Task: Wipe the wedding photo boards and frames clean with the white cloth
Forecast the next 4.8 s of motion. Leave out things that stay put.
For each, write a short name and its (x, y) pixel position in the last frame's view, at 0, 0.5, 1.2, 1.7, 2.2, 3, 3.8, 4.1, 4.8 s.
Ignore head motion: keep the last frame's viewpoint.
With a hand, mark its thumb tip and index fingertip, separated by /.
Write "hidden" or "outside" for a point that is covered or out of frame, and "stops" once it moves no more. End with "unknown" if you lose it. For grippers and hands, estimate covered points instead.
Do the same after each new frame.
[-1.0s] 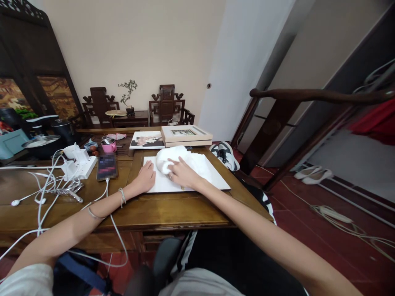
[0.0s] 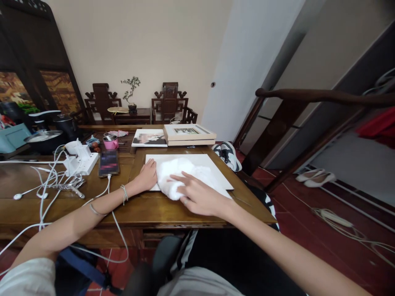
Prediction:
white cloth: (179, 177) (183, 155) (181, 158) (167, 154) (216, 177) (207, 164) (204, 164) (200, 166) (188, 174)
right hand: (181, 195)/(179, 199) (172, 164)/(171, 165) (187, 160)/(187, 163) (169, 150)/(169, 153) (235, 182)/(232, 182) (219, 168)/(219, 169) (215, 170)/(215, 172) unknown

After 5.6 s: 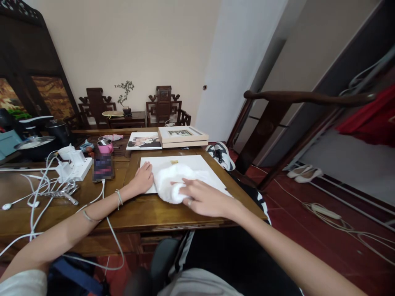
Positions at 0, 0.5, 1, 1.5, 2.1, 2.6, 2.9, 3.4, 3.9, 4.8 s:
white cloth: (177, 181) (171, 159) (176, 163) (158, 156) (209, 178) (191, 153) (202, 171) (197, 160) (177, 171) (174, 180)
left hand: (152, 173)/(153, 166) (149, 164)/(151, 160) (152, 168)/(155, 166) (153, 173)/(155, 167) stops
right hand: (184, 196)/(184, 204) (164, 176)/(161, 176) (185, 165)/(184, 168) (160, 156)/(161, 156) (226, 184)/(225, 188) (198, 156)/(197, 158) (216, 176)/(217, 179) (205, 163)/(202, 163) (183, 188)/(185, 193) (184, 192)/(182, 196)

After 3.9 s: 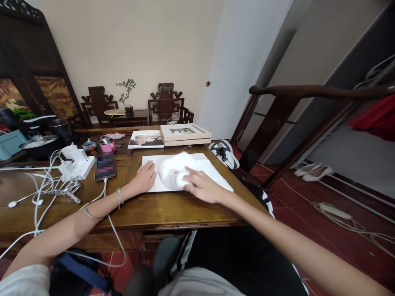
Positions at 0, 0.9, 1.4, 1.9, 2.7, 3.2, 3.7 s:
white cloth: (179, 169) (176, 179) (185, 151) (187, 159) (192, 176) (216, 168) (241, 171)
large photo board with gold stand: (180, 173) (179, 172) (179, 172) (179, 173) (179, 172) (178, 169) (185, 155)
left hand: (155, 172)/(157, 166) (153, 173)/(157, 165) (152, 169)/(155, 162) (155, 172)/(154, 164) (149, 167)/(147, 161) (144, 153)/(146, 146) (145, 165)/(124, 139)
right hand: (184, 186)/(186, 192) (186, 190)/(184, 194) (177, 157)/(174, 159) unknown

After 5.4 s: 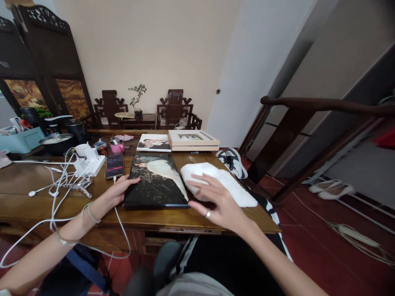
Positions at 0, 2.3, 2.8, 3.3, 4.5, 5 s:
white cloth: (210, 179) (217, 181) (217, 181) (217, 181) (213, 181) (219, 181)
large photo board with gold stand: (156, 178) (148, 158) (143, 160) (148, 160) (159, 152) (158, 151)
right hand: (189, 204)/(192, 202) (164, 171)/(154, 168) (159, 164)/(152, 161) (166, 161)/(165, 160) (234, 183)/(230, 180) (240, 181)/(236, 177)

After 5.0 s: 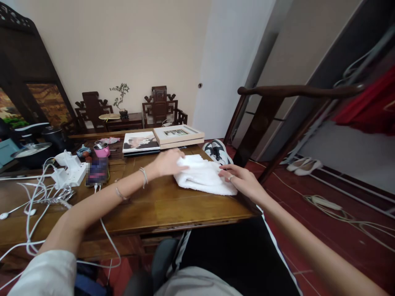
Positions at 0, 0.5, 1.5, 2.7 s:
left hand: (186, 168)/(182, 158) (199, 184)/(198, 176) (178, 183)/(188, 176) (195, 170)/(197, 168)
right hand: (222, 172)/(218, 169) (201, 161)/(204, 153) (226, 177)/(228, 177) (198, 187)/(196, 179)

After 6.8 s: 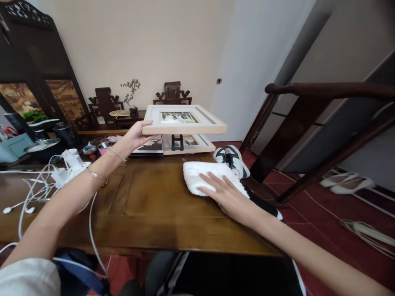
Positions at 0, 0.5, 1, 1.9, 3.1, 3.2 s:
white cloth: (209, 177) (242, 156) (198, 177) (193, 157) stops
wooden frame with green photo: hidden (162, 175) (171, 189) (176, 184) stops
right hand: (229, 197)/(199, 189) (270, 187)/(246, 172) (233, 199)/(201, 182) (203, 173)/(183, 163) (193, 172)/(181, 161) (192, 171)/(180, 161)

